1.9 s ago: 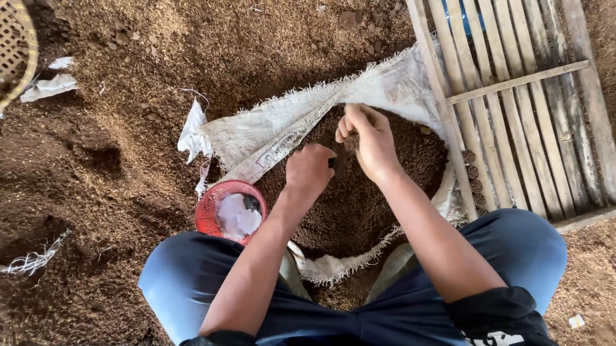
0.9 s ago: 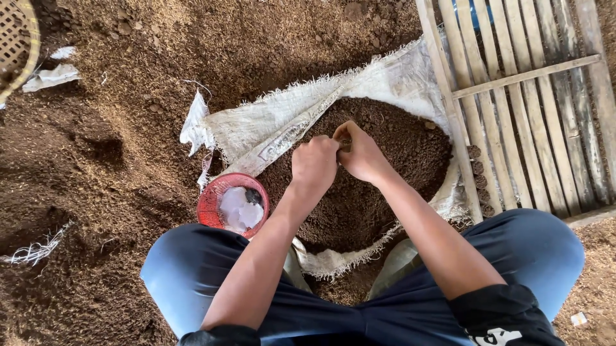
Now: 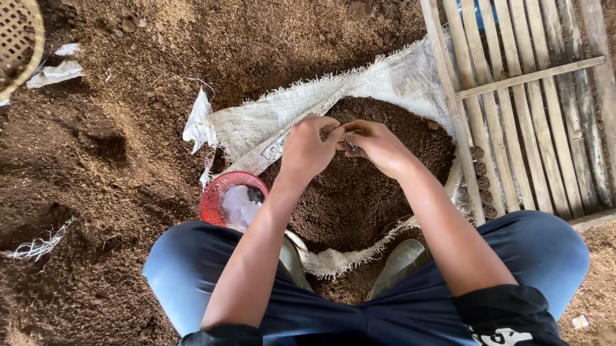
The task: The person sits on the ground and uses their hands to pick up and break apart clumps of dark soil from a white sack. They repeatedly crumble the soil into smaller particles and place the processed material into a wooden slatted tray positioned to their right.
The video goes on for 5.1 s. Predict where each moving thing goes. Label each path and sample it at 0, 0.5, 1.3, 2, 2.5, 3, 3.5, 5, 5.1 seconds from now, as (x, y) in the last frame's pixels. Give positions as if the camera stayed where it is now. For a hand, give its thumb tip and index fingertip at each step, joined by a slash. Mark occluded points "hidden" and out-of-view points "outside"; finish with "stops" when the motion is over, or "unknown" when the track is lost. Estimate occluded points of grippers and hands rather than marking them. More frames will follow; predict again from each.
small clear plastic seedling bag: (349, 145) (347, 142) (349, 139) (345, 137) (352, 136) (350, 136) stops
left hand: (341, 132)/(340, 126) (340, 137)/(342, 136) (341, 136)/(344, 138) (349, 152)/(341, 114) (346, 141)/(348, 130) (344, 140)/(345, 134) (344, 137)/(345, 134) stops
right hand: (344, 137)/(337, 134) (338, 137)/(338, 134) (339, 140)/(338, 136) (346, 133)/(347, 128) (343, 144)/(345, 134) (342, 144)/(345, 135) (341, 132)/(344, 122) (345, 131)/(340, 128) (344, 131)/(339, 131)

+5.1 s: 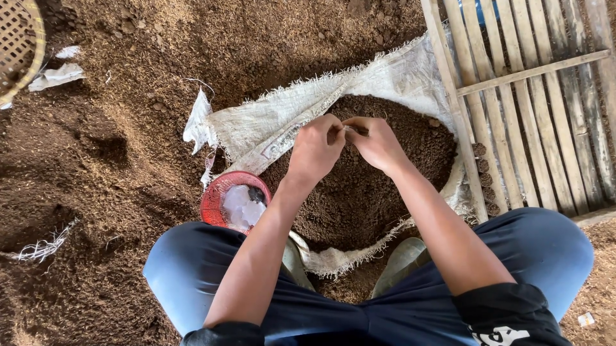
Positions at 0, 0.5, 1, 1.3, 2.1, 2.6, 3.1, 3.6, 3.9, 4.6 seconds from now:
left hand: (341, 133)/(341, 135) (353, 155)/(344, 116) (344, 144)/(346, 122) (347, 145)/(349, 123) (350, 148)/(351, 127) (350, 148)/(350, 129) (350, 148)/(349, 126) (352, 148)/(353, 126) (354, 148)/(358, 127) (358, 152)/(359, 131)
right hand: (343, 130)/(338, 129) (349, 122)/(349, 121) (355, 126)/(356, 123) (358, 127)/(357, 120) (356, 128)/(358, 117) (365, 125)/(363, 113) (355, 143)/(355, 139) (357, 127)/(355, 119) (353, 142)/(356, 120) (349, 142)/(351, 127)

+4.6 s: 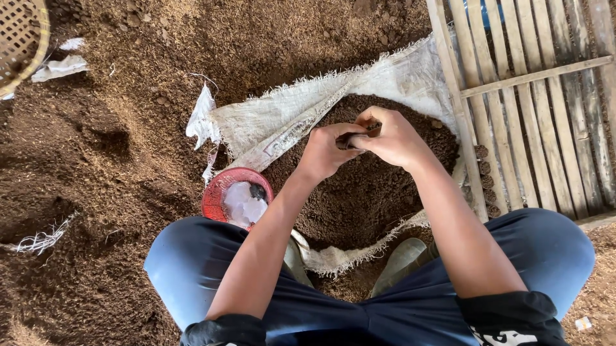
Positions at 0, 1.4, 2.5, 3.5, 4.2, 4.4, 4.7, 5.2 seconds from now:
small clear plastic seedling bag: (349, 140) (353, 137) (351, 138) (351, 136) (351, 136) (353, 136) (353, 132) (334, 125)
left hand: (362, 150)/(364, 129) (360, 147)/(361, 124) (361, 145)/(360, 125) (359, 143)/(361, 125) (357, 147)/(360, 127) (359, 147)/(362, 126) (358, 145)/(358, 125) (339, 131)/(341, 111)
right hand: (354, 140)/(356, 125) (366, 127)/(378, 126) (358, 135)/(363, 127) (357, 130)/(362, 121) (362, 127)/(366, 121) (361, 104)/(369, 113) (376, 124)/(374, 128) (338, 132)/(336, 116)

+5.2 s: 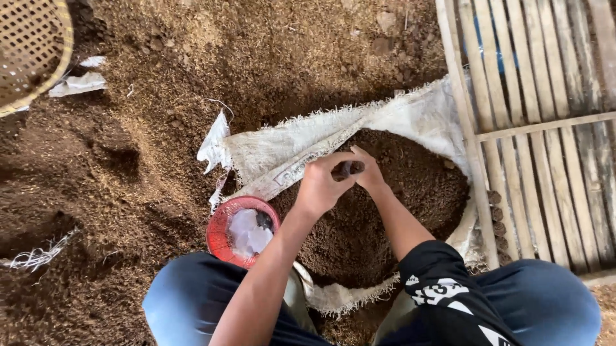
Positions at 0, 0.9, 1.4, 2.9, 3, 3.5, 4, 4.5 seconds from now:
small clear plastic seedling bag: (353, 168) (367, 176) (380, 184) stops
left hand: (358, 175)/(362, 155) (376, 185)/(375, 166) (386, 196)/(387, 176) stops
right hand: (351, 166)/(350, 149) (394, 136)/(389, 148) (429, 114)/(424, 138) (426, 120)/(420, 149) (427, 121)/(421, 150) (424, 122)/(417, 152) (421, 122)/(417, 151) (425, 123)/(422, 153)

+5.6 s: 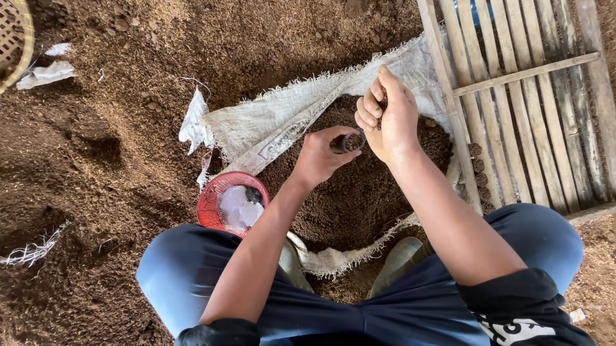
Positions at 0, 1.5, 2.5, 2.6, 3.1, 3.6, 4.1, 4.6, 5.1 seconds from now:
right hand: (383, 69)/(381, 101) (382, 68)/(378, 98) (385, 69)/(379, 95) (383, 69)/(377, 94) (385, 70)/(383, 99) (385, 71)/(385, 99) (384, 72)/(384, 98) (388, 68)/(391, 97) (348, 124)/(357, 120)

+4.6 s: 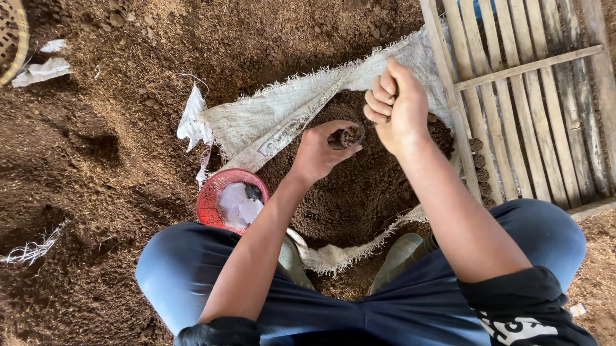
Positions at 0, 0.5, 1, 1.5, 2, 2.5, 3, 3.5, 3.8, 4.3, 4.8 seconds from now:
right hand: (388, 61)/(391, 91) (348, 119)/(356, 115) (348, 127)/(367, 127) (359, 135)/(366, 144) (360, 133)/(362, 142) (344, 134)/(355, 130) (344, 142)/(354, 129) (345, 132)/(353, 129) (346, 131)/(354, 128) (347, 138)/(354, 126) (361, 136)/(369, 133)

